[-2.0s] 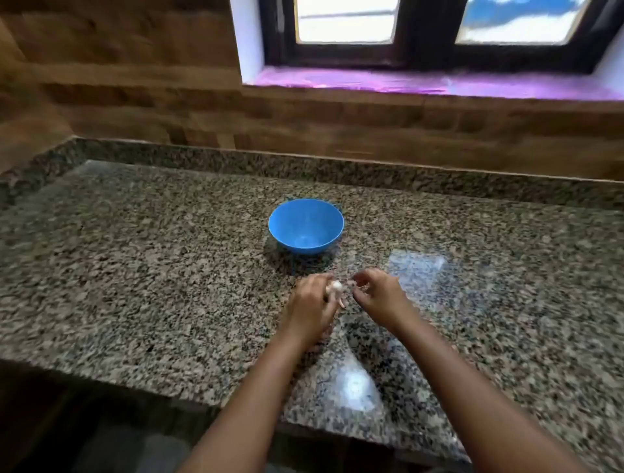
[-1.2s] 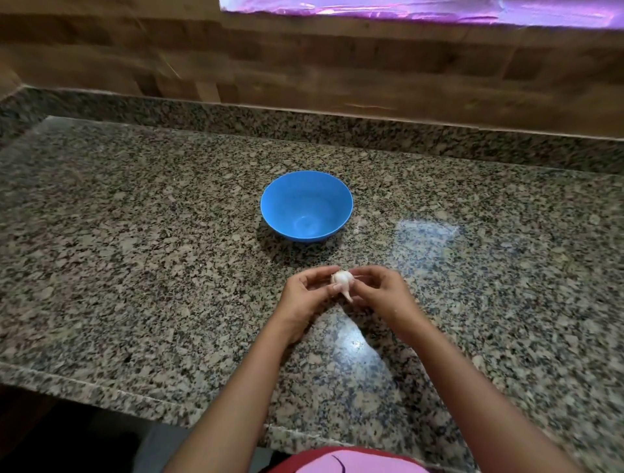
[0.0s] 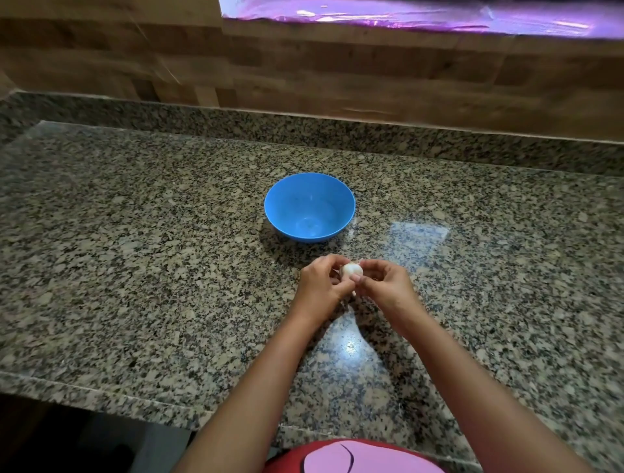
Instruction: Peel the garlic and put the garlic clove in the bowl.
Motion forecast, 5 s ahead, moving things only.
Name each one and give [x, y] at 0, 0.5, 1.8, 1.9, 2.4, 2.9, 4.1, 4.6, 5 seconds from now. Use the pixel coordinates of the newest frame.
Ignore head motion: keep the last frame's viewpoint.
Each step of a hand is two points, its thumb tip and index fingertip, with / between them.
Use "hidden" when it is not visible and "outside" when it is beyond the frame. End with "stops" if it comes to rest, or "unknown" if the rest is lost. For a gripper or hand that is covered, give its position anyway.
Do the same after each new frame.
white garlic bulb: [352, 272] [347, 274] [333, 275] stops
garlic clove: hidden hidden [411, 322] [411, 321] [410, 324] [407, 321] [391, 307] [388, 305] [390, 299]
left hand: [358, 273]/[348, 262] [334, 270]/[337, 259] [394, 327]/[393, 301] [394, 328]/[393, 302] [392, 326]/[391, 295] [393, 328]/[392, 297] [393, 297]/[398, 315] [391, 297]/[398, 309] [389, 290]/[394, 310]
right hand: [349, 276]/[352, 266] [344, 276]/[347, 267] [404, 323]/[411, 319] [405, 323]/[411, 319] [405, 321]/[409, 319] [405, 316]/[407, 316] [389, 311]/[390, 325] [386, 312]/[386, 324] [397, 306]/[395, 318]

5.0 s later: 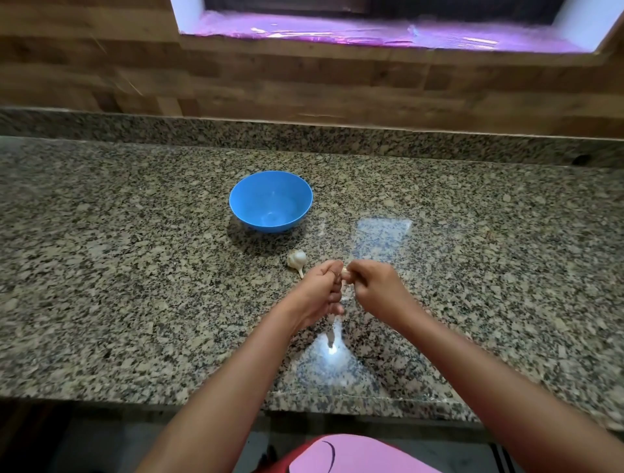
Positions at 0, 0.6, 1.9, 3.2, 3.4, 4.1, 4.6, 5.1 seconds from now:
garlic clove: [344, 271] [343, 283] [342, 285] [343, 293] [341, 292] [341, 289] [343, 290] [348, 291]
left hand: [343, 263]/[348, 280] [336, 278]/[342, 281] [340, 287]/[342, 287] [341, 295]/[343, 292] [339, 290]/[342, 290] [339, 292]/[341, 288] [344, 293]/[343, 288] [346, 291]/[345, 288]
right hand: [351, 277]/[349, 287] [355, 288]/[345, 296] [345, 285]/[345, 296] [346, 295]/[345, 297] stops

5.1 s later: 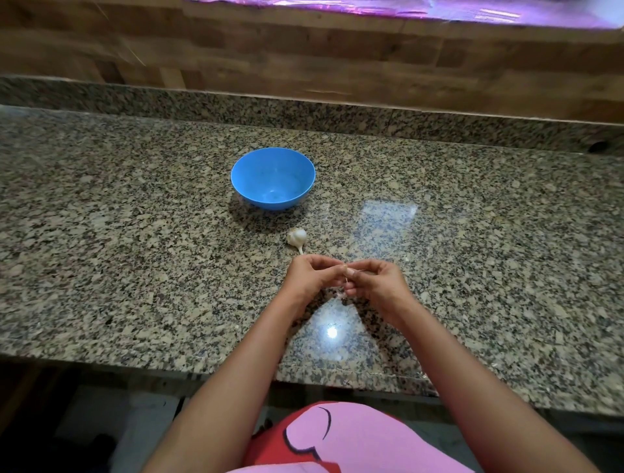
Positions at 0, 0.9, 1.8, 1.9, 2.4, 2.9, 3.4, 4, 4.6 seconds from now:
right hand: [345, 274]/[345, 271] [340, 270]/[342, 266] [342, 269]/[341, 264] [343, 269]/[342, 261] [355, 269]/[354, 262] [348, 269]/[347, 269] [349, 266]/[349, 261] [353, 267]/[353, 261] [359, 266]/[355, 265]

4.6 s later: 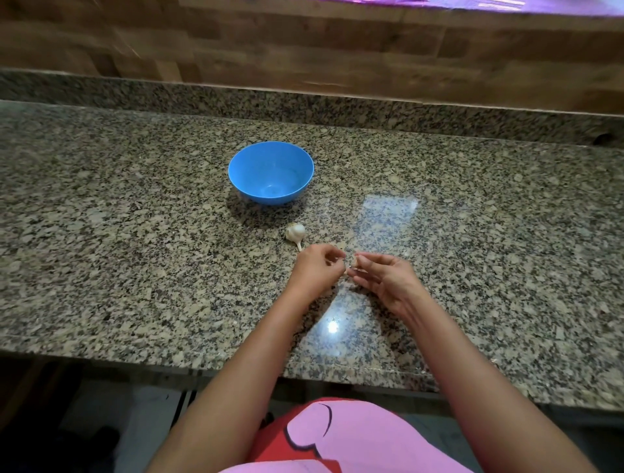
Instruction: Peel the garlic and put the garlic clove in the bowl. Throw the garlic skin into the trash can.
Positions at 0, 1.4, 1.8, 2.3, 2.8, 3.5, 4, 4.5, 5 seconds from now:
garlic clove: [355, 261] [271, 259] stops
garlic skin scraps: hidden [323, 271] [323, 271] [332, 271] [351, 311] outside outside hidden hidden
left hand: [345, 258]/[343, 251] [250, 273]/[251, 265] [317, 289]/[308, 261] [326, 272]/[331, 270] [316, 302]/[319, 296] outside outside outside outside
right hand: [358, 262]/[354, 260] [266, 259]/[270, 258] [336, 263]/[339, 253] [334, 283]/[330, 277] [338, 301]/[341, 294] outside outside outside outside

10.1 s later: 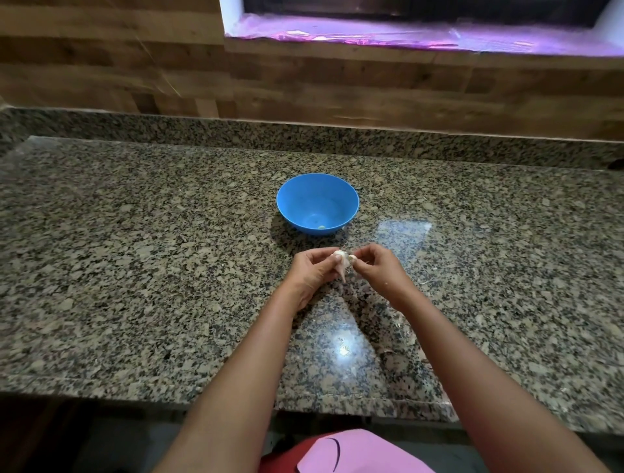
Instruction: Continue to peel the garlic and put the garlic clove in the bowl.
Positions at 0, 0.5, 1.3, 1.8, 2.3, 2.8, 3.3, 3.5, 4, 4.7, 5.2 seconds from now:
white garlic bulb: [339, 260] [317, 265] [306, 276] stops
garlic clove: [352, 257] [364, 276] [382, 299] [385, 296] [388, 293] [390, 280] [384, 278] [380, 280] [382, 270] [375, 278] [375, 277]
left hand: [341, 257]/[341, 253] [326, 265]/[310, 250] [376, 308]/[357, 280] [375, 308]/[357, 280] [380, 300]/[377, 285] [389, 283]/[387, 277] [383, 277]/[381, 278] [379, 281]/[376, 283] [367, 286]/[365, 288] [373, 279]/[370, 276] [373, 277]/[371, 276]
right hand: [348, 257]/[350, 258] [364, 280]/[362, 280] [387, 295]/[386, 294] [389, 293]/[386, 290] [394, 293]/[387, 299] [393, 287]/[386, 287] [386, 284]/[384, 283] [380, 279]/[378, 279] [383, 271]/[377, 271] [375, 282]/[372, 276] [376, 279]/[373, 275]

